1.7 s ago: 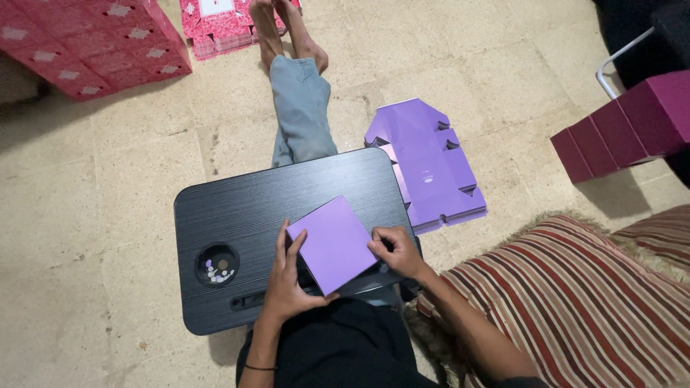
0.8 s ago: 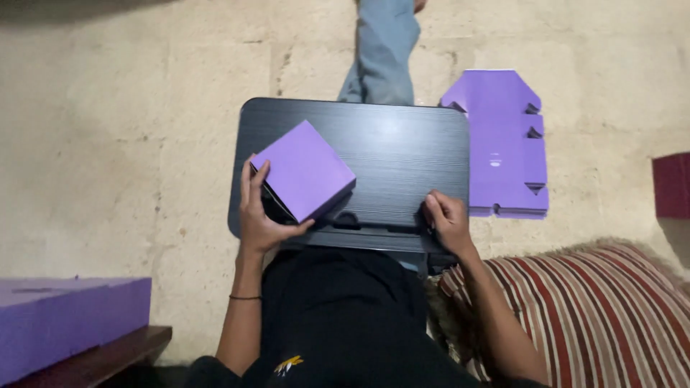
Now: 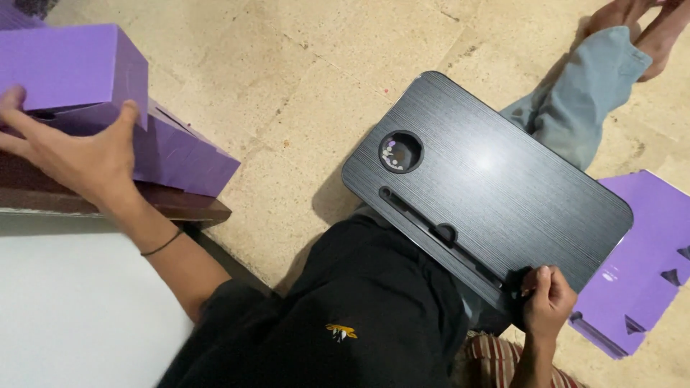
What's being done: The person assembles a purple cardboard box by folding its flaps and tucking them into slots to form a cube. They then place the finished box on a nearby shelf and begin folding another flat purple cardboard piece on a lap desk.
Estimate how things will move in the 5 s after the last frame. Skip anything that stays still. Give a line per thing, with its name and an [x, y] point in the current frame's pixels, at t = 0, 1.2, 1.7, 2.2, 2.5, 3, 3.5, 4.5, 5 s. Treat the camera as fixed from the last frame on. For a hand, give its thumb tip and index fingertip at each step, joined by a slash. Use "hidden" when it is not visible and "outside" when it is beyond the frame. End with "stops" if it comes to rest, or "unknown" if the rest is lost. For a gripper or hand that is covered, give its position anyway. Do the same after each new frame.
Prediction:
purple die-cut box blank with grey inside: [638, 259] [638, 259] [638, 259] [638, 259] [667, 273] outside [567, 207] [521, 187] [505, 184]
right hand: [545, 269]/[529, 285] [529, 256]/[523, 280] [645, 297]/[640, 291] [581, 313]/[606, 281] [589, 313]/[591, 303] outside [622, 309]/[612, 319] outside [578, 243]/[638, 222]

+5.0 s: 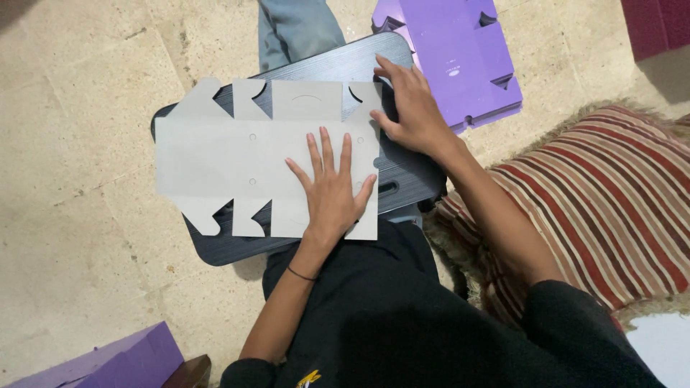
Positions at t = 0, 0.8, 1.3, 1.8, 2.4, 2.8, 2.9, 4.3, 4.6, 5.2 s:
purple die-cut box blank with grey inside: [272, 158] [279, 148] [279, 148] [279, 137] [273, 138] [272, 134] [273, 135] [270, 133] stops
left hand: [376, 176]/[348, 137] [369, 164]/[356, 113] [372, 160]/[354, 108] [371, 127]/[347, 85] [352, 128]/[356, 111] [372, 148]/[362, 103] [372, 149]/[368, 113] [367, 148]/[362, 116] [364, 147]/[357, 116] [359, 140]/[357, 117]
right hand: [376, 114]/[379, 60] [365, 130]/[361, 98] [374, 130]/[375, 101] [407, 172]/[391, 148] [371, 148]/[389, 133] [368, 140]/[387, 127] [368, 139]/[390, 114] [373, 105]/[371, 79] [379, 111]/[379, 80] [382, 123]/[383, 87]

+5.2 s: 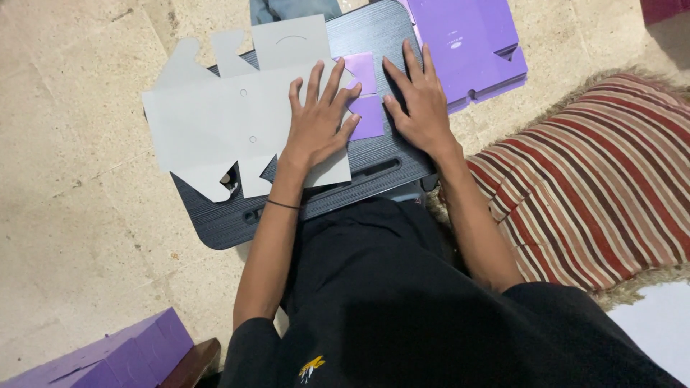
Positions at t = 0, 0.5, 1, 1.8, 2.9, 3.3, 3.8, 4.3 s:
purple die-cut box blank with grey inside: [264, 113] [264, 113] [263, 112] [260, 113] [277, 131] [284, 134] [281, 128] [280, 127]
left hand: [359, 114]/[357, 91] [368, 121]/[360, 87] [367, 119]/[356, 90] [360, 117]/[352, 93] [362, 150]/[349, 105] [349, 197]/[342, 159] [312, 145]/[296, 127] [344, 144]/[314, 147]
right hand: [383, 96]/[384, 57] [371, 110]/[388, 57] [368, 121]/[389, 63] [353, 125]/[384, 70] [351, 120]/[356, 74] [364, 122]/[355, 86] [380, 118]/[370, 94] [353, 134]/[372, 121]

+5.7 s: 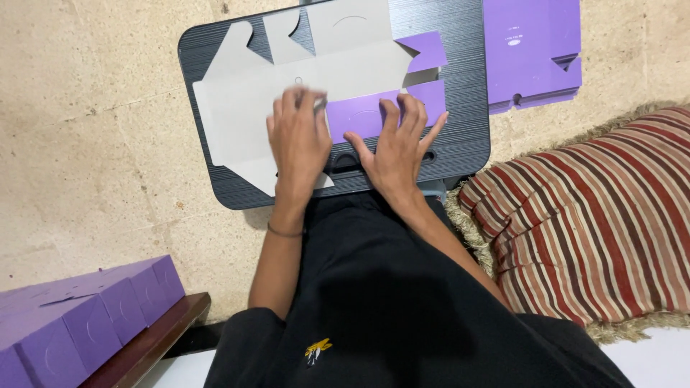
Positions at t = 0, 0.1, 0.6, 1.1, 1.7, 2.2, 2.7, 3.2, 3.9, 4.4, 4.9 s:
purple die-cut box blank with grey inside: [318, 92] [319, 90] [324, 92] [317, 102] [318, 100] [318, 100] [323, 99] [373, 88] stops
left hand: [323, 111]/[324, 95] [332, 71]/[332, 49] [360, 70]/[350, 48] [383, 81]/[384, 39] [374, 79]/[332, 53] [374, 78]/[335, 50] [295, 53]/outside [350, 89]/[354, 76] [359, 87]/[354, 43] [370, 194]/[355, 109] [358, 139]/[355, 126]
right hand: [351, 134]/[383, 103] [351, 132]/[382, 105] [360, 130]/[382, 102] [368, 143]/[391, 86] [359, 131]/[394, 86] [352, 129]/[383, 81] [359, 127]/[385, 82] [408, 110]/[436, 71] stops

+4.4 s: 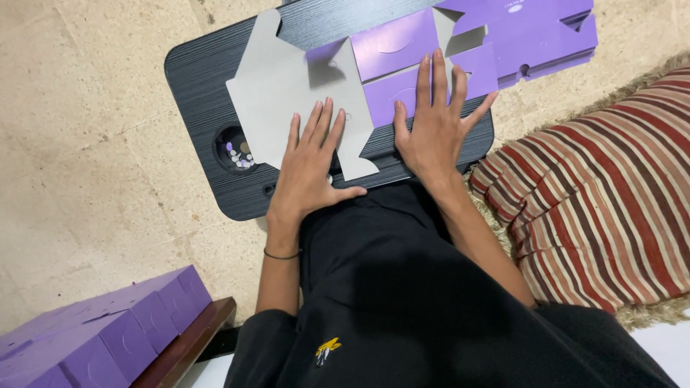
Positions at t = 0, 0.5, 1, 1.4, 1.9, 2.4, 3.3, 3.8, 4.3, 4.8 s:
purple die-cut box blank with grey inside: [360, 84] [360, 85] [358, 84] [358, 86] [396, 71] [394, 71] [392, 71] [395, 69] [402, 70] [403, 72]
left hand: [371, 193]/[344, 109] [350, 140]/[346, 126] [359, 127]/[336, 103] [329, 132]/[335, 103] [363, 186]/[345, 137] [345, 137]/[323, 114] [338, 120]/[275, 100] [305, 132]/[282, 102] [296, 115]/[292, 100] [290, 112]/[282, 73]
right hand: [398, 102]/[426, 55] [398, 104]/[426, 56] [378, 108]/[422, 66] [355, 120]/[419, 70] [405, 106]/[412, 85] [378, 126]/[376, 119] [348, 125]/[374, 112] [358, 120]/[374, 110] stops

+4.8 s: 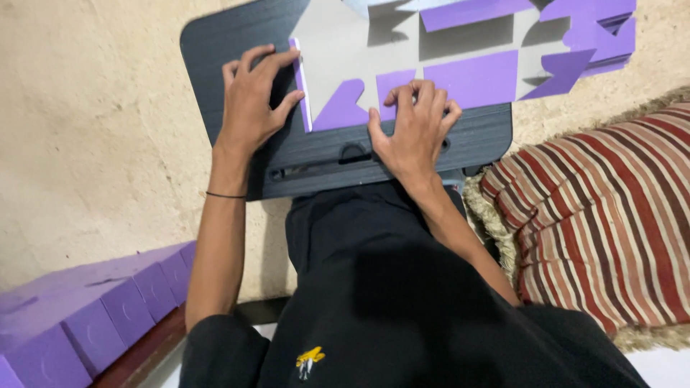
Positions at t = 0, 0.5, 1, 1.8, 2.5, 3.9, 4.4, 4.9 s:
purple die-cut box blank with grey inside: [423, 65] [425, 62] [426, 63] [424, 62] [426, 65] [423, 68] [422, 71] [377, 64]
left hand: [302, 96]/[297, 55] [317, 139]/[304, 26] [326, 24]/outside [408, 75]/[341, 35] [385, 71]/[314, 38] [446, 61]/[413, 8] [468, 207]/[474, 151] [435, 218]/[441, 174]
right hand: [375, 110]/[392, 104] [376, 110]/[393, 106] [363, 112]/[392, 106] [379, 115]/[395, 107] [375, 112]/[394, 106] [369, 119]/[402, 90] [366, 111]/[389, 105] [294, 114]/[321, 101]

